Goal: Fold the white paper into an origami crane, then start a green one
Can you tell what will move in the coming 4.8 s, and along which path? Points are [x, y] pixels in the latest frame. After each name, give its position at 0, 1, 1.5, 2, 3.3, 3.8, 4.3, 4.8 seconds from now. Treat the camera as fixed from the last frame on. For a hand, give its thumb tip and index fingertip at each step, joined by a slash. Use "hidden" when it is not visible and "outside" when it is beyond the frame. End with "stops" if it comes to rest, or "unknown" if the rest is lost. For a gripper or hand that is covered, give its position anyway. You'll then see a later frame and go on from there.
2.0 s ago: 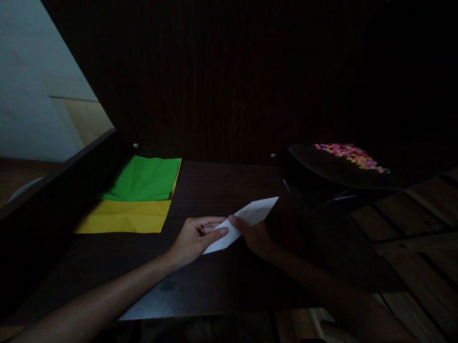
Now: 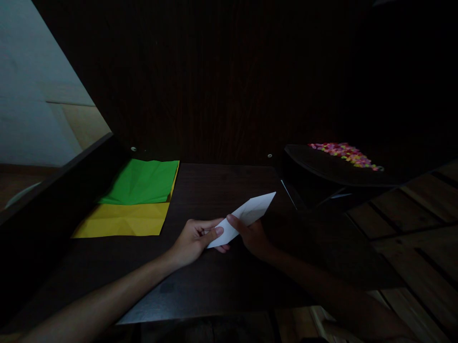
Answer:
white folded origami paper: [242, 216] [227, 210] [225, 218] [224, 237] [221, 208] [220, 207] [222, 211] [222, 215]
left hand: [226, 230]/[232, 221] [225, 227]/[229, 222] [221, 222]/[221, 218] [219, 227]/[220, 216] [222, 233]/[223, 228] [222, 228]/[219, 225] [222, 228]/[219, 202] [221, 228]/[219, 200]
right hand: [229, 217]/[231, 225] [232, 212]/[237, 225] [229, 222]/[230, 228] [233, 223]/[223, 218] [228, 234]/[221, 226] [226, 228]/[224, 221] [227, 220]/[231, 207] [225, 218]/[227, 221]

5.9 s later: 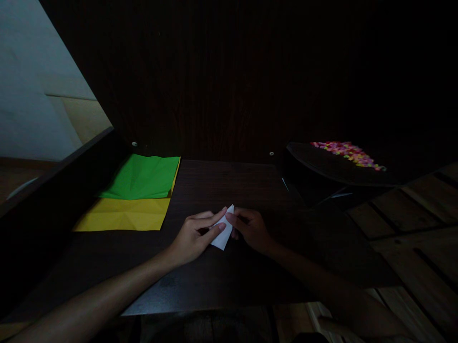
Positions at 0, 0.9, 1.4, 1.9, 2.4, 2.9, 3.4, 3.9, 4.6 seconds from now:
white folded origami paper: [224, 232] [219, 229] [220, 212] [218, 213] [214, 215] [219, 217] [215, 216] [213, 223] [217, 212]
left hand: [224, 225]/[230, 207] [220, 218]/[225, 206] [219, 212]/[217, 199] [216, 211]/[218, 202] [214, 208]/[214, 203] [218, 211]/[216, 199] [216, 211]/[213, 206] [216, 215]/[215, 215] [221, 215]/[215, 200]
right hand: [227, 215]/[231, 230] [228, 211]/[233, 215] [233, 208]/[237, 206] [230, 209]/[237, 208] [229, 211]/[233, 212] [231, 211]/[238, 213] [229, 217]/[235, 218] [222, 223]/[221, 218] [226, 215]/[226, 224]

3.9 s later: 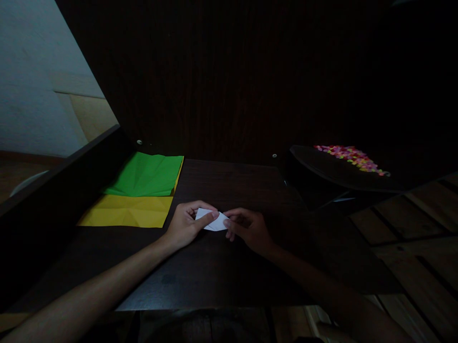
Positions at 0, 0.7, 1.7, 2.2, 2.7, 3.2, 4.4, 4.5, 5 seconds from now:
white folded origami paper: [215, 222] [219, 212] [218, 215] [216, 216] [218, 216] [220, 216] [223, 217] stops
left hand: [218, 215]/[217, 214] [224, 215]/[218, 200] [224, 225]/[222, 226] [218, 228]/[218, 230] [224, 227]/[222, 230] [226, 223]/[227, 232] [222, 225]/[218, 239] stops
right hand: [224, 222]/[223, 218] [228, 215]/[228, 224] [227, 216]/[227, 225] [226, 218]/[225, 227] [228, 215]/[229, 225] [230, 214]/[230, 224] [232, 214]/[234, 222] [231, 214]/[233, 222] [230, 223]/[227, 220]

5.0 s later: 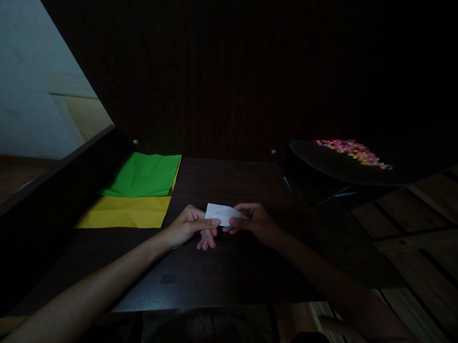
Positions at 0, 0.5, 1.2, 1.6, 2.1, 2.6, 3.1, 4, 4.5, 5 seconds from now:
left hand: [221, 222]/[217, 236] [223, 220]/[222, 228] [218, 213]/[219, 201] [216, 211]/[222, 202] [222, 219]/[223, 204] [218, 221]/[217, 203] [216, 218]/[218, 206] [216, 214]/[215, 196] [217, 223]/[218, 215] [220, 217]/[218, 215]
right hand: [228, 222]/[226, 219] [232, 211]/[221, 210] [232, 210]/[227, 203] [232, 209]/[227, 205] [232, 206]/[226, 204] [235, 204]/[229, 202] [237, 203]/[230, 205] [231, 211]/[231, 205] [231, 215]/[233, 208] [223, 227]/[228, 222]

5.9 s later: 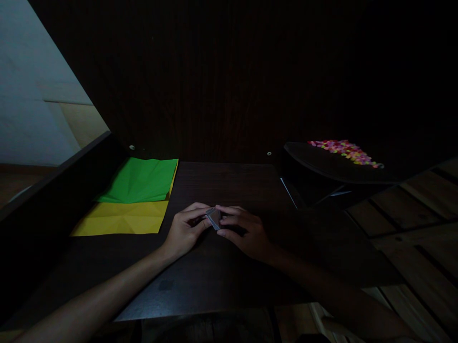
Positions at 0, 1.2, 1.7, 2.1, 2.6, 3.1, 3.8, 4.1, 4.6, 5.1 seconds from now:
white folded origami paper: [214, 218] [215, 212] [219, 222] [222, 218] [221, 221] [220, 230] [216, 230] [207, 211] [212, 216] [217, 212]
left hand: [215, 220]/[219, 215] [222, 227]/[222, 225] [226, 236]/[231, 230] [221, 228]/[221, 200] [220, 223]/[224, 205] [222, 224]/[221, 227] [219, 222]/[220, 221] [208, 206]/[207, 206] [208, 208]/[206, 209] [211, 212]/[211, 210]
right hand: [219, 233]/[218, 227] [227, 220]/[229, 212] [224, 221]/[228, 217] [227, 219]/[225, 208] [229, 217]/[219, 207] [224, 221]/[219, 209] [222, 222]/[222, 214] [218, 228]/[219, 215] [223, 218]/[222, 216] [231, 211]/[229, 203]

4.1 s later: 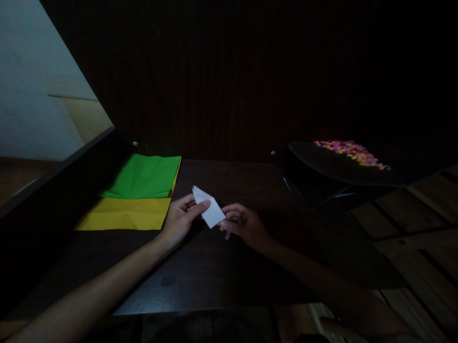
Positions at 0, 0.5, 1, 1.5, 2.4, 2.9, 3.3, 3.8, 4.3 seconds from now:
white folded origami paper: [210, 209] [214, 214] [220, 211] [221, 208] [219, 206] [220, 207] [220, 205] [219, 201] [222, 213]
left hand: [211, 204]/[210, 204] [210, 206]/[209, 207] [214, 210]/[214, 209] [215, 210]/[212, 202] [211, 211]/[204, 189] [213, 213]/[201, 191] [217, 214]/[218, 213] [220, 218]/[218, 209] [221, 222]/[220, 204]
right hand: [220, 226]/[222, 214] [226, 217]/[225, 215] [234, 210]/[232, 201] [233, 211]/[234, 203] [232, 218]/[232, 208] [227, 223]/[230, 208] [225, 225]/[226, 216] [229, 220]/[221, 215] [228, 222]/[233, 204]

